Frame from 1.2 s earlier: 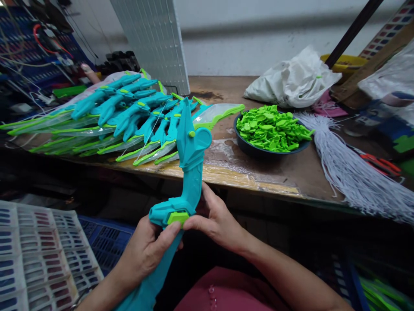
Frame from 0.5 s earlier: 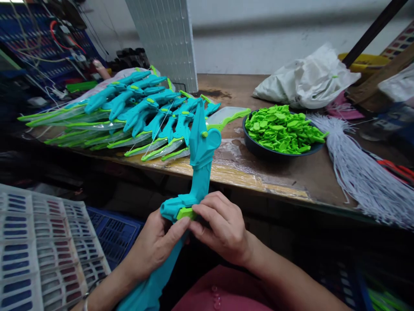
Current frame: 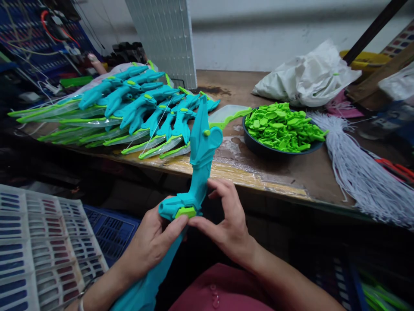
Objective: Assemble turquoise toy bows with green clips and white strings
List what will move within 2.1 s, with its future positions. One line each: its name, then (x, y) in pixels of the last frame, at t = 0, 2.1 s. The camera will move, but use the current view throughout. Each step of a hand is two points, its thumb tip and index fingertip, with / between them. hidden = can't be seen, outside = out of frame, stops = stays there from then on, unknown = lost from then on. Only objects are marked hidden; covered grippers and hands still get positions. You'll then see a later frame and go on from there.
left hand: (189, 210)/(192, 215) (184, 218)/(193, 206)
right hand: (188, 219)/(203, 182) (277, 187)/(274, 191)

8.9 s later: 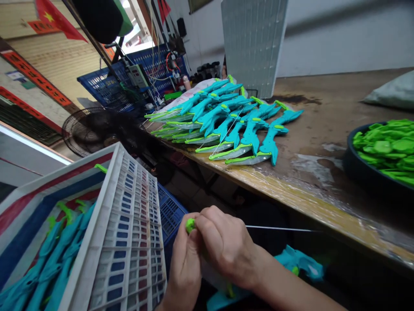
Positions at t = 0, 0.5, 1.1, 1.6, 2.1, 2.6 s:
turquoise toy bow: (288, 263) (296, 268) (294, 266) (294, 265) (290, 264) (290, 263)
white string: (268, 228) (275, 232) (274, 236) (275, 235) (273, 235) (272, 233)
left hand: (195, 229)/(196, 219) (193, 219)/(194, 220) (194, 215)/(199, 224) (198, 215)/(199, 225) (199, 212)/(199, 230) (197, 210)/(198, 227)
right hand: (199, 234)/(194, 234) (207, 220)/(202, 227) (194, 216)/(204, 224) (203, 219)/(204, 233) (204, 225)/(198, 225) (203, 225)/(203, 226)

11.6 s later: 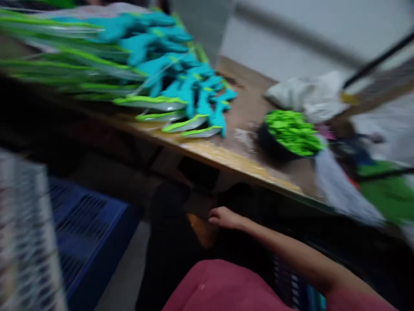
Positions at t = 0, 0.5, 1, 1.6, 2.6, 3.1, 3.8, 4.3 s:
turquoise toy bow: hidden hidden (221, 100) (219, 181) (233, 181) (232, 184) (238, 184) (240, 180)
small green clip: hidden hidden hidden (249, 191) (243, 188) (241, 190) (239, 190) (239, 184)
right hand: (206, 222)/(208, 219) (297, 134)/(289, 135) (303, 117)/(299, 128) (251, 193)/(249, 187) (246, 190)/(249, 189) (246, 188)/(245, 191) (246, 187)/(240, 169) (243, 182)/(243, 171)

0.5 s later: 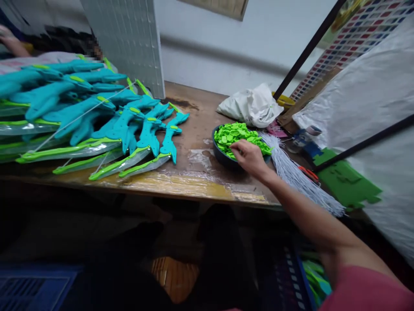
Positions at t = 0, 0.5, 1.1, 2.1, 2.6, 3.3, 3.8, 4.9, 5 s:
turquoise toy bow: hidden outside (139, 236) (156, 231) (154, 236) (156, 237) (164, 226) (137, 239) (135, 240)
small green clip: hidden hidden (150, 255) (155, 245) (152, 249) (157, 246) (163, 233) (147, 232) (146, 232)
right hand: (230, 149)/(226, 150) (230, 132)/(232, 142) (154, 257)/(151, 249) (162, 245)/(161, 245) (160, 244)/(157, 249) (155, 246)/(157, 215) (163, 230)/(170, 211) (234, 148)/(235, 149) (237, 143)/(237, 145)

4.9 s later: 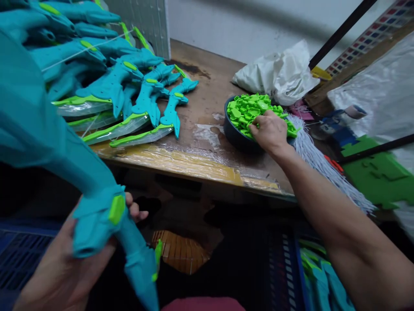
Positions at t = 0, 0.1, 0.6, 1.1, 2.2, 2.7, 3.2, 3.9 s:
turquoise toy bow: (127, 218) (124, 218) (153, 213) (158, 217) (165, 223) (168, 224) (164, 225) (164, 228)
small green clip: hidden hidden (215, 173) (165, 235) (179, 234) (173, 233) stops
right hand: (252, 125)/(253, 127) (258, 118)/(257, 121) (219, 164)/(218, 157) (169, 240)/(170, 244) (182, 232)/(187, 234) (179, 227)/(182, 229) (172, 234)/(185, 208) (176, 232)/(185, 221)

